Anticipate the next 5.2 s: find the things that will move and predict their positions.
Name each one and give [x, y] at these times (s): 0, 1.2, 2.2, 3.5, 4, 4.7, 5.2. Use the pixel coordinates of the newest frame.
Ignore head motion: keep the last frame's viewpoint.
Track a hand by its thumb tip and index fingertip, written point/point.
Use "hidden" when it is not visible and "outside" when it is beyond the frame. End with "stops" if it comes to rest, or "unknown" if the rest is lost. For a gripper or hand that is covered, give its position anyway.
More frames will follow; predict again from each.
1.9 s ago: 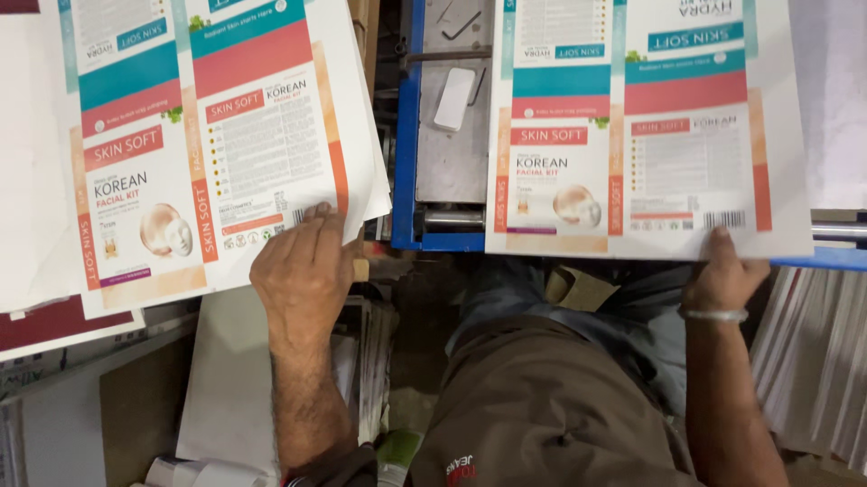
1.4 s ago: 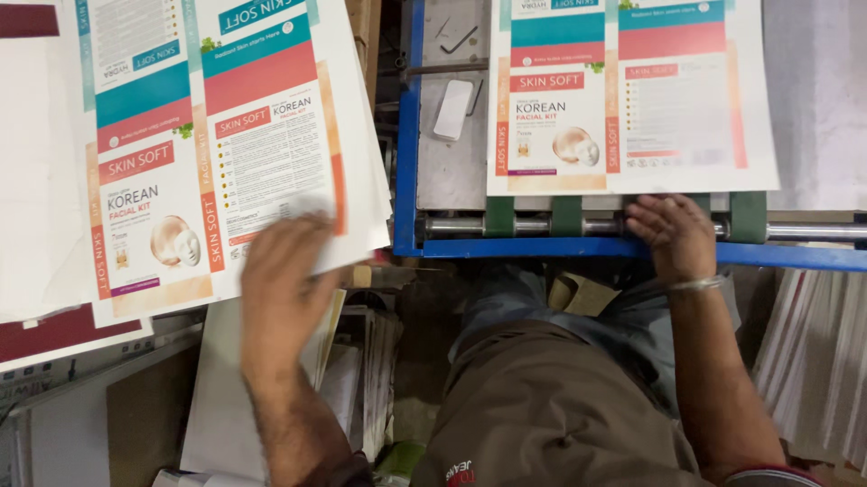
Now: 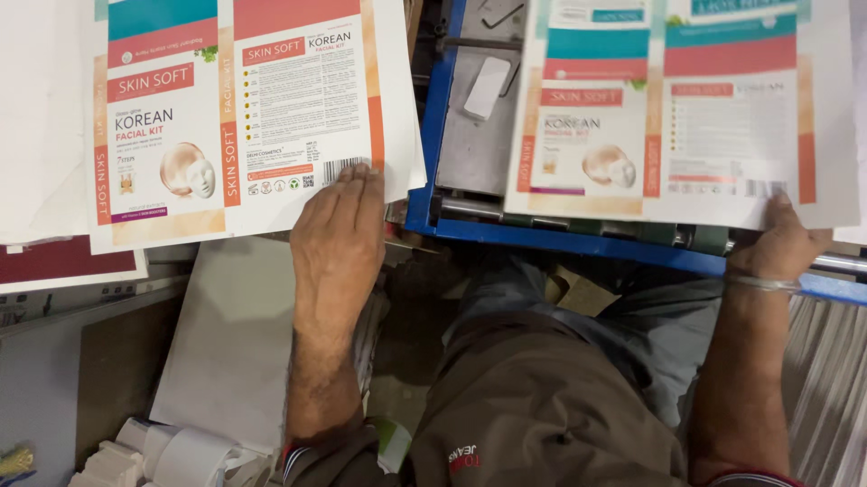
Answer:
printed facial kit carton sheet: [667, 54] [673, 43] [753, 19] hidden hidden hidden hidden
printed facial kit carton sheet: [233, 14] [233, 14] [467, 16] [705, 68] [708, 6] [708, 6] hidden
printed facial kit carton sheet: hidden hidden [235, 11] [235, 11] [235, 11] [400, 8] [677, 34]
left hand: [371, 201]/[373, 174] [354, 213]/[350, 180] [492, 253]/[462, 190] [374, 200]/[363, 171] [374, 209]/[369, 165] [587, 269]/[568, 195] [403, 175]/[382, 118]
right hand: [779, 190]/[809, 161] [722, 187]/[713, 171] [657, 184]/[664, 145] [774, 249]/[794, 231] [715, 208]/[701, 201] [598, 202]/[571, 189] [809, 196]/[848, 167]

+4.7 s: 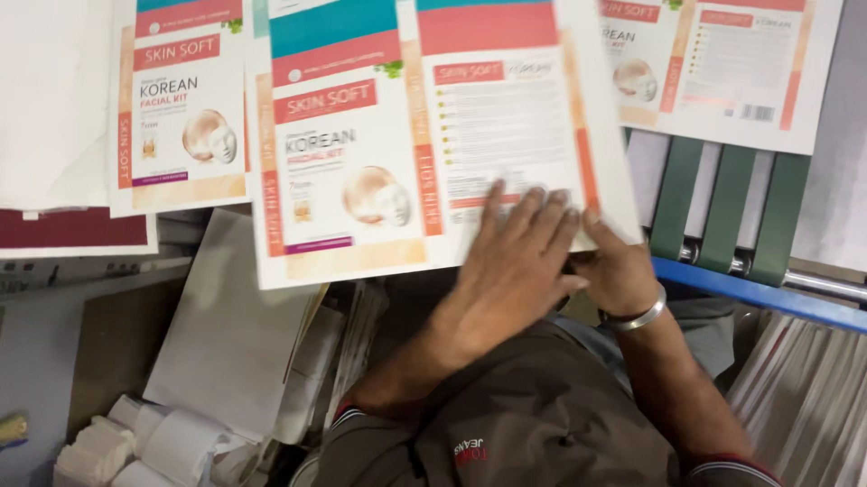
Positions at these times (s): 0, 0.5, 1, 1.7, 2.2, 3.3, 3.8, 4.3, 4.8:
printed facial kit carton sheet: [417, 20] [683, 58] [683, 121] [685, 86] [699, 29] hidden hidden hidden hidden
printed facial kit carton sheet: [224, 20] [224, 20] [224, 20] [224, 20] outside [685, 48] [689, 144] [708, 89] [762, 7]
left hand: [581, 280]/[568, 208] [410, 179]/[394, 123] [391, 184]/[394, 152] [392, 181]/[389, 152] [365, 188]/[368, 138] [398, 185]/[399, 135] [382, 185]/[393, 152] [383, 183]/[394, 149] [381, 198]/[387, 153]
right hand: [597, 216]/[572, 201] [803, 223]/[842, 197] [782, 285]/[804, 260] [785, 222]/[802, 214] [692, 235]/[678, 224] [787, 215]/[817, 197] [769, 316]/[781, 299] [779, 241]/[792, 234] [686, 243]/[674, 230]

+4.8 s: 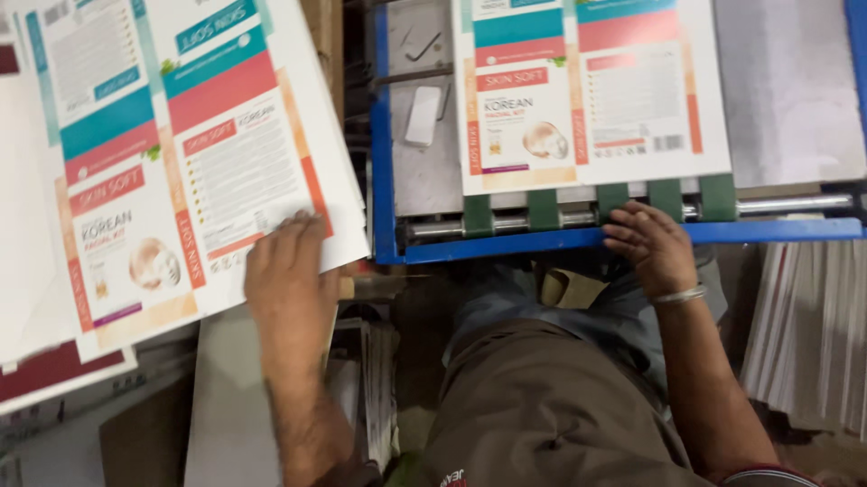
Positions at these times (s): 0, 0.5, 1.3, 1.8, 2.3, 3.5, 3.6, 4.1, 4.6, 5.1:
printed facial kit carton sheet: [168, 106] [269, 100] [614, 82] [584, 143] [585, 77] outside outside outside hidden hidden
printed facial kit carton sheet: hidden [124, 129] [124, 129] [124, 129] [124, 129] [133, 84] [134, 82] [350, 69] [608, 62] [587, 57]
left hand: [327, 264]/[317, 223] [438, 252]/[430, 203] [335, 202]/[318, 174] [329, 191]/[322, 171] [325, 197]/[319, 175] [345, 206]/[325, 166] [310, 203]/[297, 159] [561, 260]/[534, 194] [356, 190]/[329, 144] [336, 201]/[329, 172]
right hand: [641, 212]/[627, 202] [520, 235]/[497, 208] [751, 189]/[768, 163] [729, 234]/[740, 216] [714, 136]/[724, 119] [622, 197]/[602, 191] [623, 201]/[603, 195] [573, 201]/[550, 179] [738, 182]/[753, 160] [722, 157]/[738, 147]

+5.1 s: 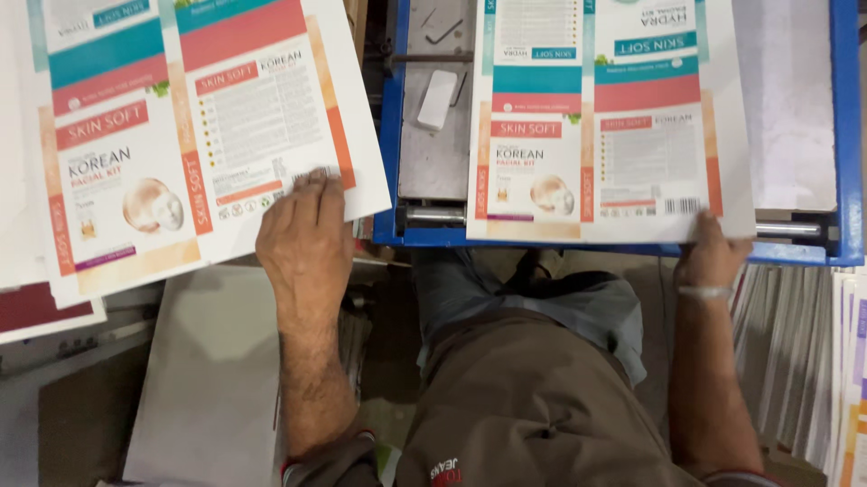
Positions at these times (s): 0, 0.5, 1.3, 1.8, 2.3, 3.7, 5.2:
printed facial kit carton sheet: [595, 89] [603, 20] outside outside hidden hidden hidden
printed facial kit carton sheet: [180, 43] [180, 43] [180, 43] [320, 57] [571, 47] outside hidden
printed facial kit carton sheet: hidden hidden hidden [109, 33] [109, 33] [139, 21] [587, 31]
left hand: [334, 210]/[331, 181] [331, 231]/[324, 184] [269, 219]/[266, 183] [515, 255]/[490, 202] [333, 197]/[316, 152] [235, 157]/[222, 130] [346, 174]/[327, 130]
right hand: [709, 197]/[723, 189] [673, 149]/[666, 146] [570, 209]/[554, 199] [516, 225]/[498, 198] [696, 176]/[716, 152] [576, 171]/[559, 159] [689, 179]/[704, 157]

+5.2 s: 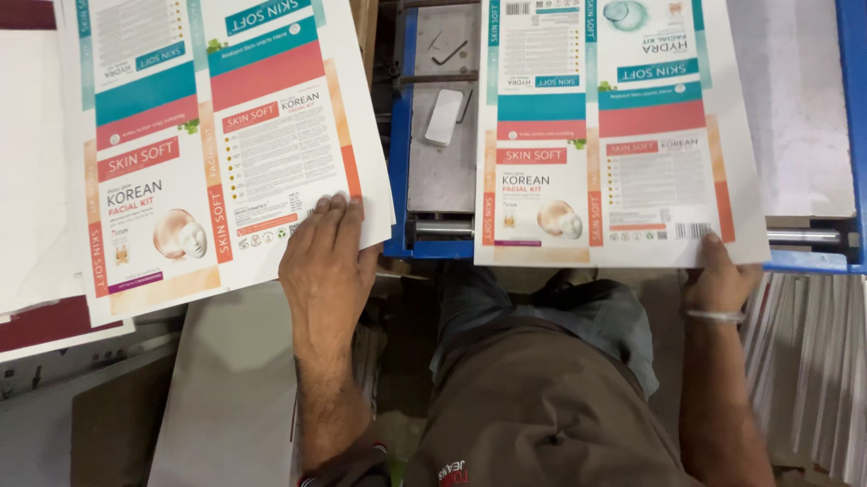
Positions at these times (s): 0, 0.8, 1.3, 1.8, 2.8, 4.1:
printed facial kit carton sheet: [599, 115] [558, 47] [558, 47] [558, 47] hidden hidden
printed facial kit carton sheet: [211, 84] [179, 99] [425, 55] [616, 89] [585, 103] [569, 56]
printed facial kit carton sheet: hidden [190, 94] [190, 94] [190, 94] [190, 94] [313, 152]
left hand: [373, 236]/[355, 200] [265, 236]/[255, 191] [489, 272]/[460, 213] [343, 232]/[337, 200] [344, 236]/[329, 208] [529, 253]/[509, 193]
right hand: [709, 227]/[724, 205] [592, 207]/[575, 196] [596, 193]/[600, 163] [725, 195]/[749, 170] [687, 198]/[696, 189] [531, 199]/[515, 161]

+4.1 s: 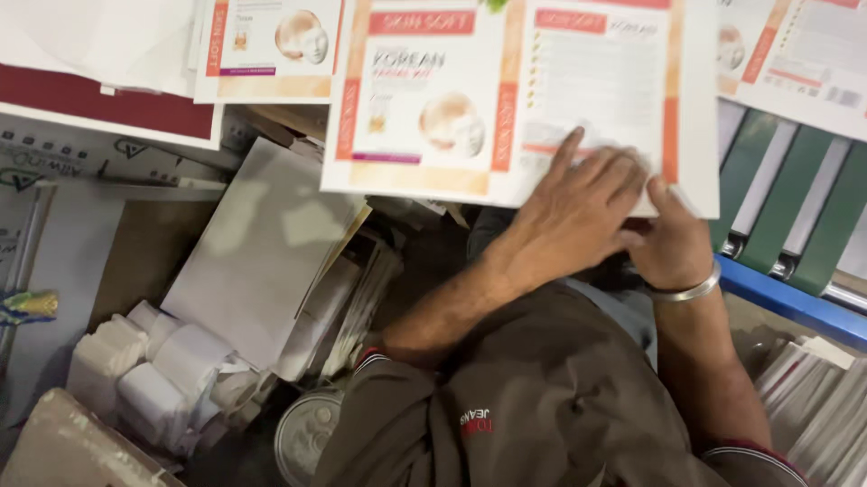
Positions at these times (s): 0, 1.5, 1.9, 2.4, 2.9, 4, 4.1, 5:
printed facial kit carton sheet: [522, 27] [848, 70] outside outside outside hidden hidden hidden
printed facial kit carton sheet: [278, 27] [278, 27] [278, 27] outside outside [726, 111] [736, 93] outside
left hand: [629, 236]/[640, 167] [448, 122]/[464, 98] [463, 135]/[477, 97] [433, 125]/[436, 86] [594, 233]/[605, 171] [428, 120]/[449, 84] [427, 119]/[448, 84] [393, 72]/[406, 34]
right hand: [657, 183]/[653, 139] [834, 226]/[849, 228] [756, 220]/[747, 207] [693, 218]/[679, 202] [597, 201]/[601, 160] [792, 268]/[815, 253] [806, 247]/[824, 235] [711, 201]/[696, 186]

